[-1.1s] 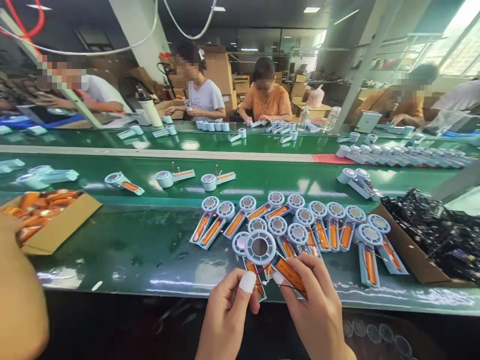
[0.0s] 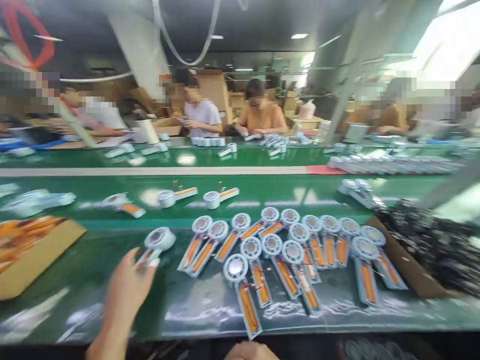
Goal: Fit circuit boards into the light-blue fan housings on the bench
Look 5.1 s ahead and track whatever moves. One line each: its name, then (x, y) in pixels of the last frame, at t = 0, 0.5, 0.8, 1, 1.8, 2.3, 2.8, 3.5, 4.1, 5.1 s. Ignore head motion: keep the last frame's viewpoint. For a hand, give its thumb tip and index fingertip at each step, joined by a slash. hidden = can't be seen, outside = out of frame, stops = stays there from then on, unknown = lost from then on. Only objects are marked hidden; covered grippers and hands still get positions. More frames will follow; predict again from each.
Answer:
narrow black circuit board: hidden hidden hidden hidden (213, 304) (251, 298) (215, 319) (222, 318) (225, 315) (225, 313)
right hand: outside (412, 242)/(416, 236) (419, 261)/(432, 257) (459, 266)/(460, 261) (247, 284)/(239, 286) (257, 287)/(246, 275) (258, 299)/(241, 289) (240, 309)/(230, 313) (238, 310)/(235, 328) (237, 308)/(229, 321)

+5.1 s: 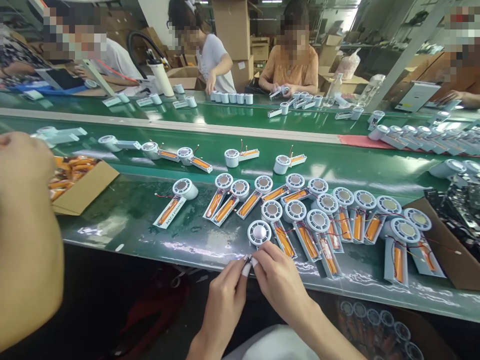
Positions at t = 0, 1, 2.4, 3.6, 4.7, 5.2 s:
light-blue fan housing with orange battery: (259, 245) (259, 256) (252, 262) stops
narrow black circuit board: (247, 261) (244, 263) (238, 267) (232, 275) (228, 277) (234, 273)
left hand: (243, 269)/(253, 264) (243, 264)/(251, 267) (236, 277)/(243, 274) (235, 276)/(244, 262) (235, 276)/(245, 262) (233, 277)/(248, 267)
right hand: (259, 259)/(251, 267) (276, 259)/(267, 245) (250, 269)/(240, 270) (252, 262)/(248, 270) (253, 261)/(246, 268) (251, 263)/(242, 269)

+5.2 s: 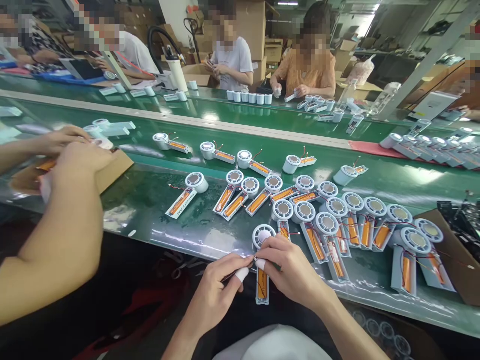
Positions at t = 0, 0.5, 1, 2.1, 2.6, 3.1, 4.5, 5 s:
light-blue fan housing with orange battery: (263, 255) (261, 255) (262, 254) (260, 247) (260, 247) (261, 250) (252, 260) (256, 257)
narrow black circuit board: (245, 266) (244, 267) (243, 269) (240, 268) (245, 264) (246, 264) (279, 290) (282, 282)
left hand: (244, 269)/(258, 262) (236, 272)/(250, 250) (238, 279)/(262, 260) (238, 271)/(246, 261) (238, 273)/(248, 264) (238, 269)/(250, 263) (257, 253)/(261, 262) (261, 256)/(260, 249)
right hand: (261, 258)/(252, 263) (272, 264)/(260, 257) (268, 253)/(261, 248) (259, 260)/(252, 265) (261, 260)/(255, 268) (260, 258)/(253, 268) (270, 264)/(270, 261) (281, 248)/(276, 250)

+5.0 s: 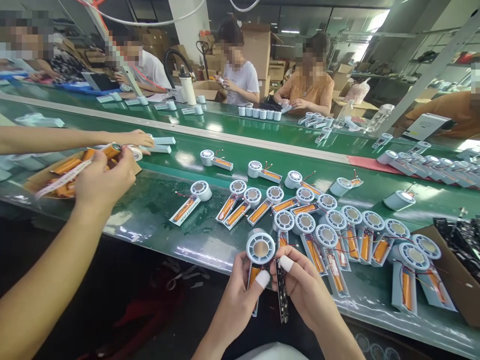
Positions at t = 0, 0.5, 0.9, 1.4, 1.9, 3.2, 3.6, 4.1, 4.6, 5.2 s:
light-blue fan housing with orange battery: (257, 266) (259, 263) (260, 265) (263, 259) (259, 253) (259, 236) (254, 230) (260, 232) (255, 235) (255, 235)
light-blue fan housing with orange battery: (283, 233) (283, 233) (283, 233) (283, 233) (283, 233) (283, 233) (283, 233) (283, 233) (283, 232) (290, 259)
narrow black circuit board: (282, 291) (274, 296) (268, 290) (275, 282) (272, 272) (259, 246) (250, 241) (254, 242) (248, 247) (248, 247)
narrow black circuit board: hidden hidden hidden hidden hidden hidden hidden outside (259, 261) (274, 275)
left hand: (263, 265)/(261, 258) (259, 260)/(257, 256) (259, 264)/(261, 260) (268, 265)/(264, 250) (256, 257)/(257, 247) (264, 249)/(256, 242) (252, 246)/(249, 239) (252, 250)/(251, 238) (260, 269)/(260, 255) (286, 268)/(288, 265)
right hand: (282, 257)/(277, 259) (270, 303)/(269, 304) (255, 295)/(269, 317) (273, 263)/(274, 294) (270, 278)/(265, 257) (437, 256)/(424, 246) outside (471, 256)/(467, 250) (282, 245)/(277, 242) (296, 258)/(291, 270)

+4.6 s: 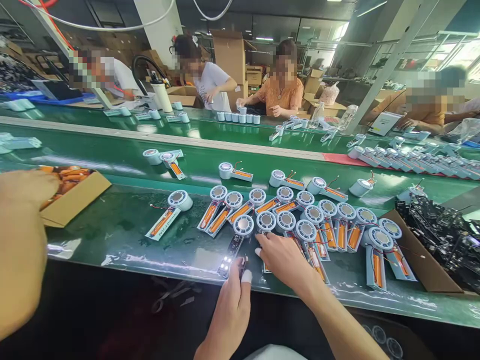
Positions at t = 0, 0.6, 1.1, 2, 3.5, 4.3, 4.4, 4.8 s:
light-blue fan housing with orange battery: (266, 234) (272, 260) (270, 258) (272, 256) (270, 255) (267, 258) stops
narrow black circuit board: (243, 267) (257, 278) (248, 267) (257, 268) (249, 267) (253, 262) (252, 263) (250, 269)
left hand: (244, 274)/(245, 260) (268, 270)/(271, 266) (263, 262)/(260, 275) (251, 275)/(260, 277) (246, 272)/(251, 256) (257, 265)/(261, 270) (256, 266)/(260, 275) (253, 267)/(254, 259)
right hand: (265, 247)/(261, 244) (277, 258)/(274, 271) (272, 269)/(259, 263) (269, 267)/(268, 279) (284, 257)/(273, 252) (265, 266)/(255, 264) (266, 266)/(256, 266) (267, 258)/(261, 263)

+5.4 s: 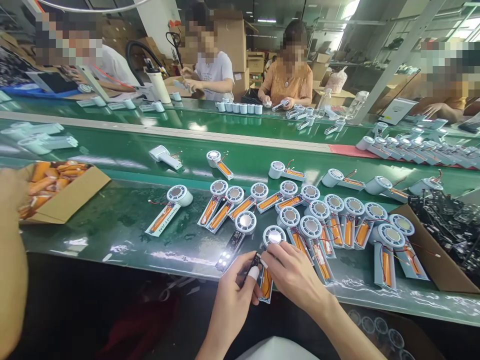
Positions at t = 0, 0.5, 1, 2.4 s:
left hand: (256, 268)/(259, 254) (250, 274)/(263, 255) (255, 266)/(262, 256) (242, 278)/(266, 261)
right hand: (270, 257)/(267, 266) (271, 258)/(268, 270) (265, 257)/(258, 262) (267, 257)/(265, 251)

